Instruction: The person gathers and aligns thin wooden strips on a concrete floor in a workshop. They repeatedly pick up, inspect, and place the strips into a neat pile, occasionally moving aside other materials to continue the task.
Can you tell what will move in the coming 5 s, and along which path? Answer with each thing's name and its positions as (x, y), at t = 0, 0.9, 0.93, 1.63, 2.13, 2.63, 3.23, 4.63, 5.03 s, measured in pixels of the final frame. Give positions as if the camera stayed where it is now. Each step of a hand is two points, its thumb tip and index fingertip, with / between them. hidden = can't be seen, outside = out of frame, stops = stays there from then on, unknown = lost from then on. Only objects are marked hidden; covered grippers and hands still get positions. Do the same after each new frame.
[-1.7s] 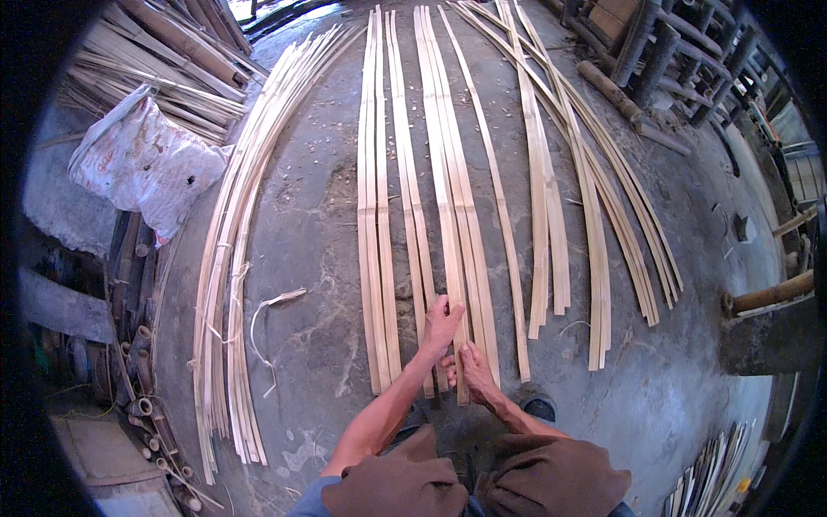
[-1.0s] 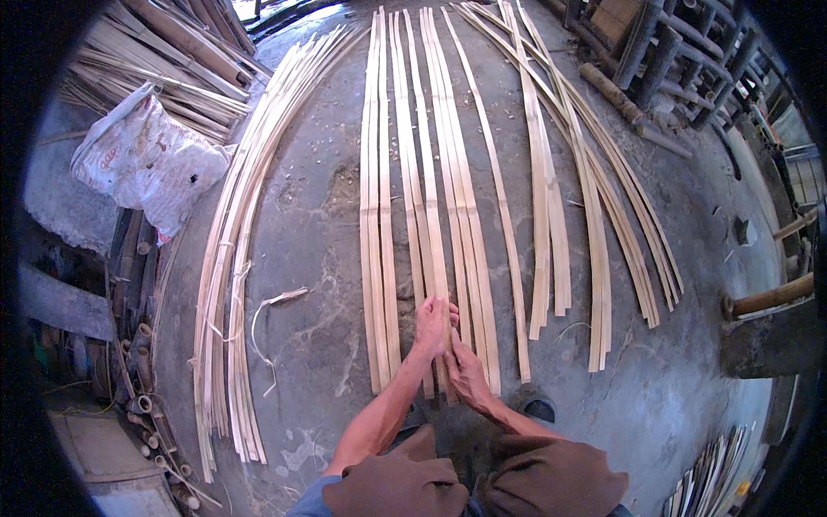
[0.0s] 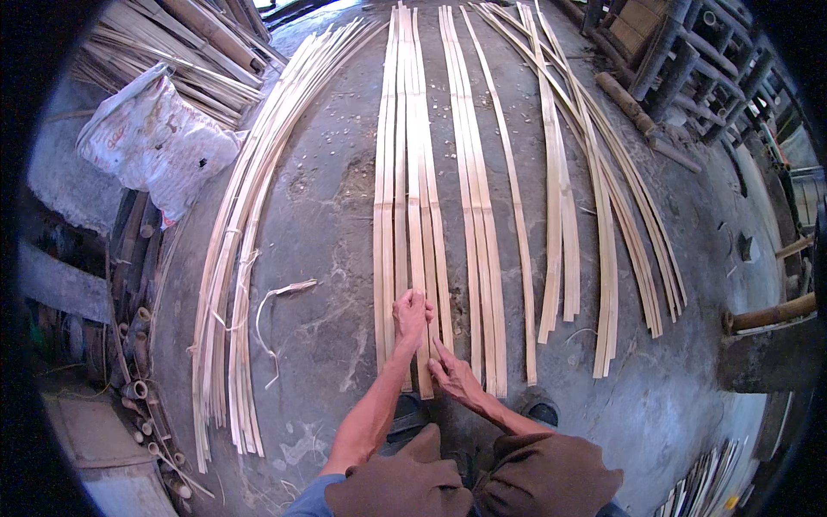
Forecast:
thin bamboo strip: (517, 203) (517, 203) (517, 203) (517, 203) (517, 203) (517, 203) (517, 203) (516, 211) (500, 209)
left hand: (417, 289)/(426, 300) (405, 321)/(391, 304) (402, 321)/(388, 303) (420, 316)/(401, 294) (437, 306)/(423, 280) (441, 310)/(439, 294) (448, 307)/(447, 296) (494, 351)/(493, 318) (494, 350)/(493, 319)
right hand: (429, 364)/(437, 336) (413, 372)/(419, 338) (413, 373)/(418, 338) (441, 346)/(452, 318) (437, 343)/(447, 318) (443, 357)/(439, 346) (453, 353)/(460, 332) (524, 340)/(529, 325) (509, 331)/(516, 317)

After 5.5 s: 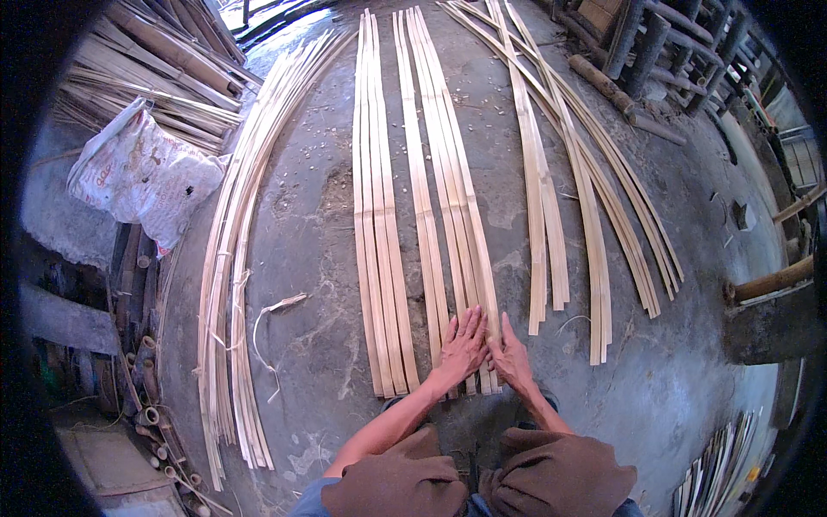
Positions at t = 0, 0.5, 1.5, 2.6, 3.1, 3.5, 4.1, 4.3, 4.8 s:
thin bamboo strip: (473, 204) (456, 202) (431, 204) (438, 211) (439, 211) (439, 211) (452, 209) stops
left hand: (487, 345)/(484, 317) (457, 323)/(444, 296) (447, 306)/(448, 294) (458, 312)/(440, 285) (460, 317)/(441, 290) (462, 321)/(444, 292) (473, 303)/(466, 271) (477, 297)/(471, 265) (472, 302)/(465, 270)
right hand: (495, 337)/(502, 316) (473, 345)/(481, 323) (449, 350)/(458, 325) (454, 352)/(459, 329) (456, 358)/(464, 335) (461, 362)/(466, 339) (473, 358)/(478, 333) (478, 354)/(483, 327) (470, 357)/(475, 331)

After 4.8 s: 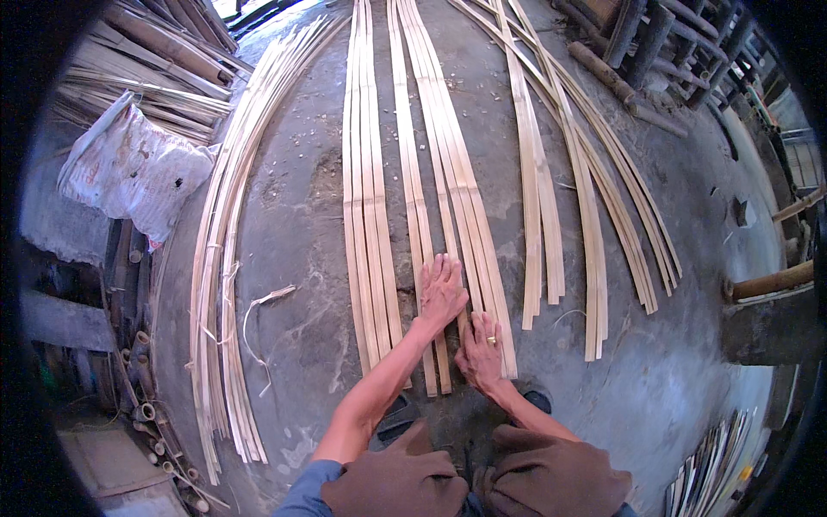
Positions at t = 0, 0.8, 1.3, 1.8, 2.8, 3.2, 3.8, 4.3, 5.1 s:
thin bamboo strip: (442, 194) (436, 192) (442, 189) (436, 191) (411, 187) (388, 199) stops
left hand: (463, 293)/(456, 261) (441, 298)/(418, 270) (444, 291)/(434, 272) (441, 298)/(431, 280) (413, 290)/(417, 285) (405, 311)/(405, 309) (408, 315)/(405, 312) (405, 321)/(393, 299) (419, 330)/(396, 301)
right hand: (462, 350)/(466, 323) (457, 341)/(470, 319) (462, 331)/(475, 309) (456, 336)/(470, 313) (433, 334)/(442, 311) (410, 346)/(417, 320) (413, 346)/(420, 319) (412, 348)/(415, 320) (433, 345)/(436, 317)

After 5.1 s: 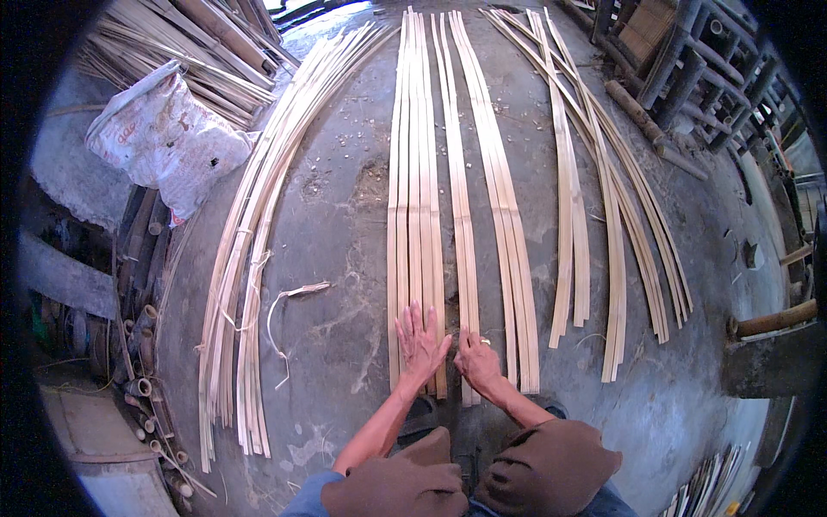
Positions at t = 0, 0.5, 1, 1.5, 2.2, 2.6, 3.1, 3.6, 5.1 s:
left hand: (448, 339)/(430, 308) (449, 328)/(434, 306) (456, 302)/(462, 306) (448, 306)/(451, 308) (443, 323)/(437, 299) (449, 326)/(444, 301) (449, 325)/(443, 300) (451, 325)/(444, 299) (451, 329)/(451, 304)
right hand: (459, 356)/(466, 329) (463, 356)/(463, 334) (457, 360)/(465, 334) (457, 363)/(465, 336) (450, 358)/(456, 332) (455, 355)/(468, 325) (482, 340)/(494, 318) (474, 343)/(484, 323) (460, 345)/(466, 322)

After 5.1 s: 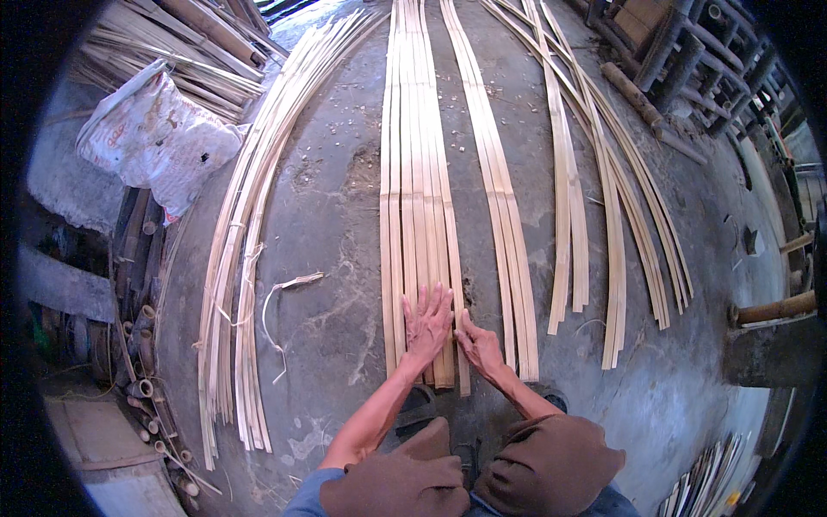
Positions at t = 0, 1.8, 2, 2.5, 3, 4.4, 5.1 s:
thin bamboo strip: (491, 195) (457, 201) stops
thin bamboo strip: (501, 195) (501, 195) (501, 195) (499, 194) (484, 189) (459, 194) (459, 194)
thin bamboo strip: (512, 195) (512, 195) (512, 195) (512, 195) (512, 195) (533, 169) (668, 159)
left hand: (448, 316)/(448, 291) (461, 326)/(458, 302) (464, 324)/(465, 300) (464, 327)/(459, 301) (389, 302)/(374, 289) (385, 296)/(379, 287) (377, 298)/(371, 289)
right hand: (458, 333)/(463, 310) (468, 327)/(471, 308) (469, 329)/(471, 308) (514, 323)/(518, 304) (500, 317)/(508, 298) (550, 307)/(558, 296) (673, 271)/(680, 262)

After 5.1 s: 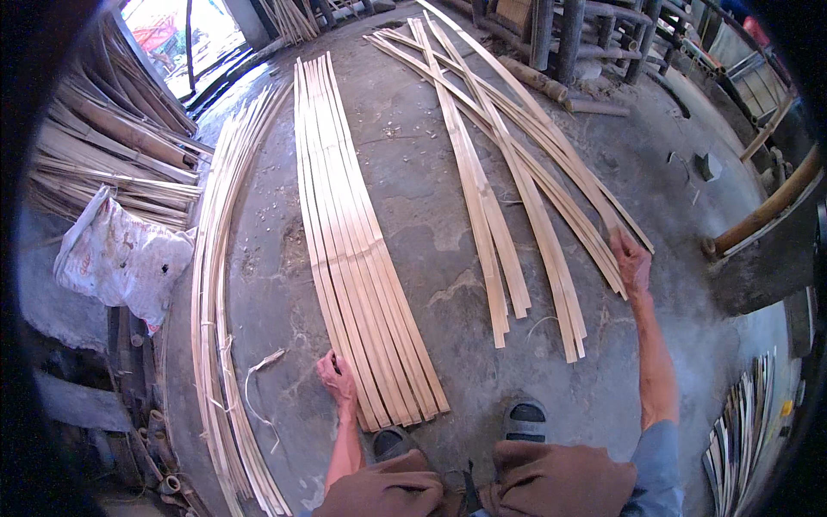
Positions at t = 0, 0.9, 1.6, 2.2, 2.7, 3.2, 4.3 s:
thin bamboo strip: (381, 242) (381, 242) (381, 242) (381, 242) (381, 242) (381, 242) (546, 164)
thin bamboo strip: (556, 133) (590, 141) (566, 162) stops
thin bamboo strip: (476, 207) (476, 207) (476, 207) (460, 191) (475, 206) stops
right hand: (613, 239)/(620, 227) (660, 207)/(664, 198) (417, 344)/(427, 332) (483, 289)/(493, 277) (488, 263)/(495, 251) (427, 339)/(430, 317) (608, 237)/(612, 226)

